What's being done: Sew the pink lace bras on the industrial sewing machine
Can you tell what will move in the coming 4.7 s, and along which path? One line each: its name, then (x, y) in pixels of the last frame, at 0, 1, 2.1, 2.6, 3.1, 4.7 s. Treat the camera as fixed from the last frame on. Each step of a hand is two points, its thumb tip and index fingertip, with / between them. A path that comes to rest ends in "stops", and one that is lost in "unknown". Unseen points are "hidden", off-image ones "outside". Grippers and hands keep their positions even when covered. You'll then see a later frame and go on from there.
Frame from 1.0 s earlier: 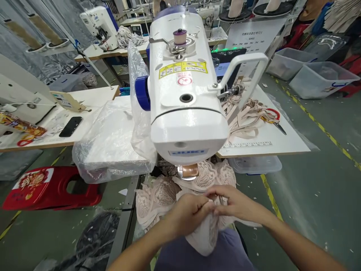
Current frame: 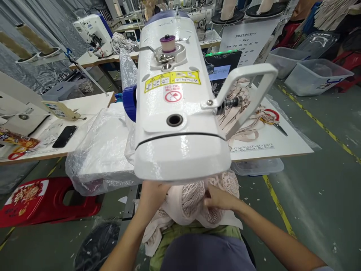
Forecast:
pink lace bra: (195, 202) (206, 200) (189, 199) (187, 199) (197, 191) (196, 206)
left hand: (172, 176)/(170, 184) outside/(261, 239) (177, 172)/(171, 166) (170, 168)/(166, 168) (173, 163)/(169, 168) (167, 184)/(166, 180)
right hand: (199, 201)/(189, 186) (228, 250)/(231, 254) (194, 175)/(204, 178) (212, 192)/(193, 178) (216, 175)/(211, 170) (196, 176)/(208, 183)

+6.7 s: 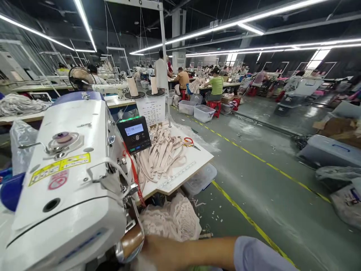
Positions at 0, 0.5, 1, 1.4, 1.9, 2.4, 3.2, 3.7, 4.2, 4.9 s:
pink lace bra: hidden outside outside (152, 269) (147, 270) (153, 257) outside (141, 264) outside (155, 244)
right hand: outside/(136, 245) outside (155, 250)/(165, 254) (141, 230)/(143, 224) (153, 260)/(144, 235) (172, 243)/(178, 259) (162, 270)/(176, 262) (141, 231)/(157, 228) (147, 229)/(145, 219) (166, 217)/(161, 214)

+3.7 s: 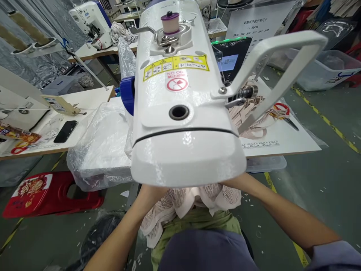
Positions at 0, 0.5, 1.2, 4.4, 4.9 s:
pink lace bra: (195, 198) (195, 203) (202, 188) (211, 187) (213, 183)
pink lace bra: hidden hidden hidden (161, 204) (182, 239)
left hand: (170, 164)/(169, 167) (169, 170)/(164, 167) (165, 174)/(165, 172) (145, 202)/(145, 202) (168, 229)/(163, 248)
right hand: (196, 174)/(208, 180) (198, 175)/(196, 165) (215, 175)/(208, 169) (215, 177)/(215, 166) unknown

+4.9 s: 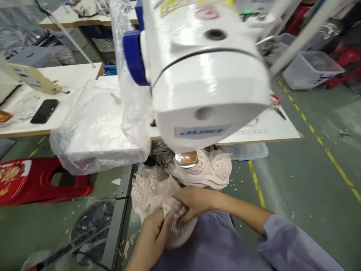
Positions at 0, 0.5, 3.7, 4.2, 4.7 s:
pink lace bra: (176, 215) (215, 211) (187, 181) (188, 174) (203, 169)
left hand: (163, 207)/(159, 224) (201, 189)/(184, 199) (168, 150)/(165, 149) (170, 149)/(166, 149) (164, 152)/(161, 158)

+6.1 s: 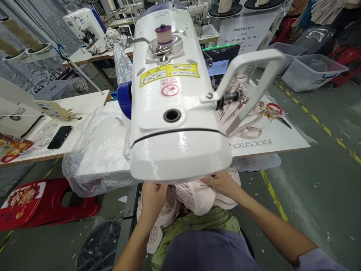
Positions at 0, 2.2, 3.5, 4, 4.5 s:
pink lace bra: (197, 196) (233, 189) stops
pink lace bra: (165, 215) (175, 232) (198, 202) (194, 199) (207, 198)
right hand: (196, 174)/(209, 181) (180, 255)/(190, 240) (191, 173)/(199, 182) (206, 210)/(197, 204) (225, 200)/(218, 204)

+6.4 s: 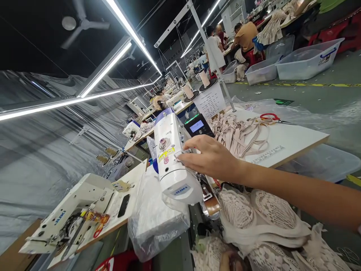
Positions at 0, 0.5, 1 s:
right hand: (186, 160)/(179, 157) (191, 160)/(188, 165) (226, 212)/(223, 221)

